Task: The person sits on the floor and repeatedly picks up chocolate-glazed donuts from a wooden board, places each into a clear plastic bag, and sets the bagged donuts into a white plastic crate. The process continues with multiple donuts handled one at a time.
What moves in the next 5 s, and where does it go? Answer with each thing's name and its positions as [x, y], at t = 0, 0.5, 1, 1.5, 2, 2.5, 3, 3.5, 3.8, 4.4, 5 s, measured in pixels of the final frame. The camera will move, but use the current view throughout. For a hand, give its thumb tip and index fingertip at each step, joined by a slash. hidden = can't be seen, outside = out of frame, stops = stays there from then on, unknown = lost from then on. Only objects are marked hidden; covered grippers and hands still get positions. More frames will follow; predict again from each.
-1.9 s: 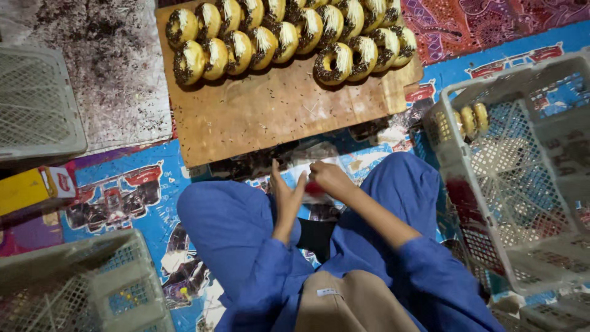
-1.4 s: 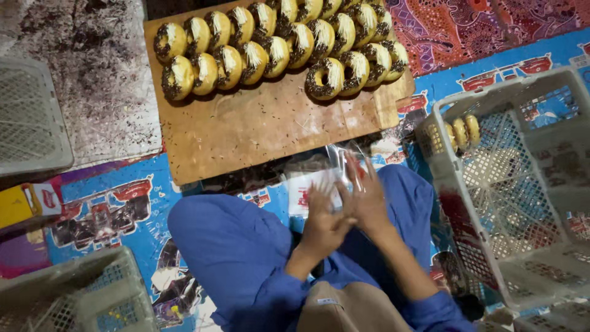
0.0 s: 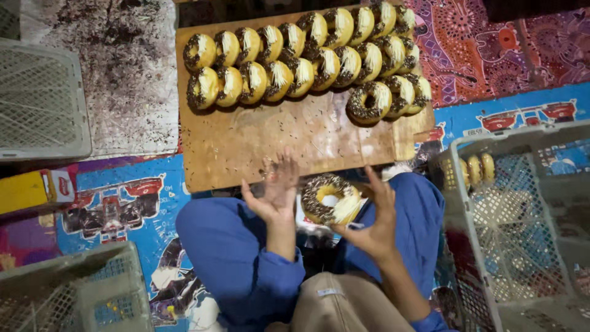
chocolate-sprinkled donut: [330, 200] [284, 209] [324, 268] [322, 276] [267, 228] [261, 266] [226, 245] [273, 201] [277, 193] [272, 192] [272, 192]
clear plastic bag with red logo: [279, 175] [280, 209] [323, 266] [322, 275] [268, 231] [261, 263] [227, 247] [273, 201] [277, 193] [272, 192] [272, 192]
clear plastic bag with red logo: hidden hidden hidden hidden hidden hidden hidden [311, 215] [312, 211] [353, 216] [401, 179]
left hand: [240, 179]/[264, 156] [271, 217]/[282, 182] [300, 232]/[314, 227] [312, 256]/[309, 257] [269, 249]/[236, 230] [231, 241]/[238, 244] [210, 258]/[209, 266] [267, 200]/[257, 202] [283, 200]/[273, 197] [351, 214]/[352, 207] [382, 205]/[367, 183]
right hand: [330, 223]/[366, 169] [292, 233]/[320, 192] [313, 241]/[307, 229] [329, 253]/[318, 240] [305, 254]/[306, 219] [269, 225]/[260, 231] [250, 238]/[252, 242] [322, 203]/[322, 199] [319, 206]/[318, 197] [362, 237]/[359, 228] [375, 198]/[386, 160]

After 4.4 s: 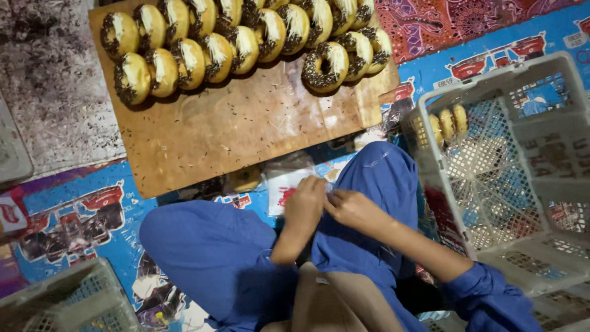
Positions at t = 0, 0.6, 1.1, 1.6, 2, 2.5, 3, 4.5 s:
chocolate-sprinkled donut: [324, 67] [324, 67] [324, 67] [306, 158] [269, 172] [278, 201] [309, 242] [220, 216]
clear plastic bag with red logo: [324, 192] [364, 149] [233, 154] [246, 135] [261, 168] [277, 194] [311, 246] [220, 217]
left hand: [322, 191]/[322, 183] [342, 181]/[325, 159] [210, 149]/[223, 140] [213, 140]/[231, 119] [239, 174]/[247, 141] [264, 191]/[272, 169] [294, 228]/[295, 232] [193, 223]/[192, 225]
right hand: [336, 212]/[332, 203] [340, 173]/[346, 131] [328, 109]/[329, 51] [308, 181]/[322, 132] [283, 197]/[295, 156] [294, 225]/[282, 219] [299, 240]/[276, 226] [242, 194]/[243, 196]

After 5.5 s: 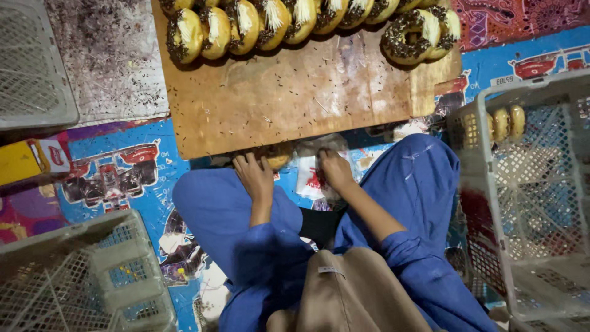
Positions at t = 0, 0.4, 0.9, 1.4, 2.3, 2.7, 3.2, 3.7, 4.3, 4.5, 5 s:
chocolate-sprinkled donut: [409, 37] [409, 37] [409, 37] [399, 42] [351, 162] [300, 155] [270, 161] [279, 162] [310, 174] [310, 176] [315, 178]
clear plastic bag with red logo: [318, 171] [325, 170] [355, 169] [287, 124] [289, 145] [296, 159] [269, 161] [276, 161] [311, 177] [311, 178] [318, 183]
left hand: [264, 159]/[257, 157] [328, 164]/[325, 157] [318, 147]/[342, 124] [258, 117]/[278, 107] [266, 153]/[280, 122] [278, 150]/[288, 131] [252, 162]/[258, 143] [263, 161]/[276, 139] [286, 171]/[312, 148] [287, 174]/[315, 152] [290, 177]/[318, 155]
right hand: [325, 165]/[324, 156] [332, 181]/[330, 175] [343, 198]/[335, 160] [397, 73]/[412, 18] [348, 183]/[374, 150] [306, 193]/[322, 150] [360, 166]/[353, 156] [345, 169]/[345, 166] [345, 195]/[334, 185] [342, 198]/[330, 186] [341, 218]/[335, 221]

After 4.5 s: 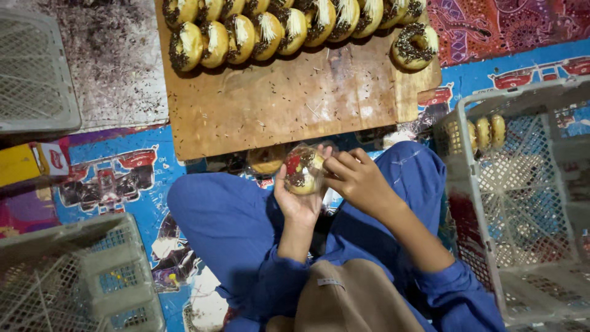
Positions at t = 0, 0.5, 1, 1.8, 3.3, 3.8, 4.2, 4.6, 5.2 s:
chocolate-sprinkled donut: [303, 171] [307, 171] [335, 225] [269, 187] [252, 231] [234, 209] [268, 162] [272, 160] [272, 160]
clear plastic bag with red logo: [303, 169] [309, 171] [337, 224] [269, 189] [253, 228] [236, 211] [268, 164] [272, 161] [272, 161]
left hand: [281, 166]/[307, 146] [283, 167]/[310, 147] [323, 208]/[323, 206] [252, 191]/[260, 176] [218, 210]/[224, 209] [218, 222]/[217, 225] [250, 168]/[246, 172] [260, 168]/[247, 161] [305, 196]/[292, 181]
right hand: [331, 186]/[320, 175] [329, 204]/[323, 204] [321, 209]/[321, 193] [390, 168]/[390, 153] [262, 189]/[262, 196] [261, 209]/[265, 211] [324, 170]/[324, 163] [321, 171]/[322, 166] [321, 179]/[318, 162]

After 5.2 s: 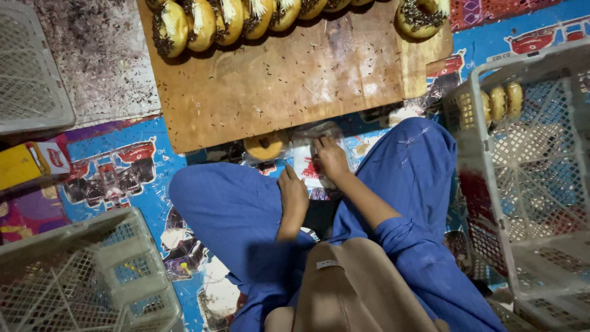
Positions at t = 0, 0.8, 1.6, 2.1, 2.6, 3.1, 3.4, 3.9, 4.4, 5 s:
clear plastic bag with red logo: [314, 163] [320, 162] [338, 188] [340, 200] [334, 200] [305, 206] [328, 177] [360, 147] [351, 149] [237, 169]
left hand: [304, 180]/[289, 166] [307, 176]/[308, 177] [314, 158]/[327, 159] [317, 165]/[325, 166] [313, 158]/[319, 163] [324, 170]/[324, 172] [350, 195]/[351, 186] [358, 186]/[359, 165] [319, 198]/[302, 146] [206, 159]/[220, 148]
right hand: [319, 161]/[316, 144] [336, 143]/[342, 138] [347, 170]/[362, 136] [348, 165]/[344, 171] [352, 165]/[350, 169] [331, 231]/[320, 221] [337, 213]/[335, 204] [344, 174]/[334, 149] [329, 178]/[330, 140] [413, 54]/outside

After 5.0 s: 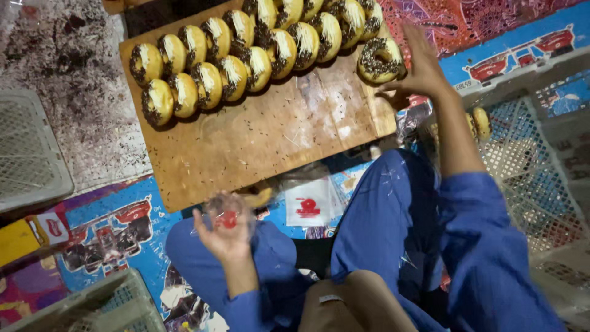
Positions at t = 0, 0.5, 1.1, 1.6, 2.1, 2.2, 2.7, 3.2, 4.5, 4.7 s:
chocolate-sprinkled donut: [381, 60] [314, 171] [263, 213] [284, 258] [302, 281] [303, 278] [237, 217] [262, 267] [256, 198] [256, 198]
clear plastic bag with red logo: [227, 217] [247, 183] [264, 209] [291, 253] [307, 275] [308, 273] [241, 215] [267, 264] [258, 197] [257, 197]
left hand: [196, 212]/[209, 200] [208, 193]/[231, 161] [239, 211]/[248, 185] [261, 221]/[262, 202] [288, 249]/[287, 253] [290, 251]/[284, 256] [226, 243]/[217, 218] [234, 243]/[240, 234] [240, 205]/[230, 211] [242, 189]/[234, 187]
right hand: [376, 95]/[394, 23] [322, 192]/[332, 144] [268, 242]/[274, 200] [296, 259]/[287, 252] [294, 260]/[269, 248] [299, 260]/[276, 247] [349, 209]/[356, 178] [270, 240]/[259, 232] [262, 197]/[278, 183] [259, 189]/[272, 176]

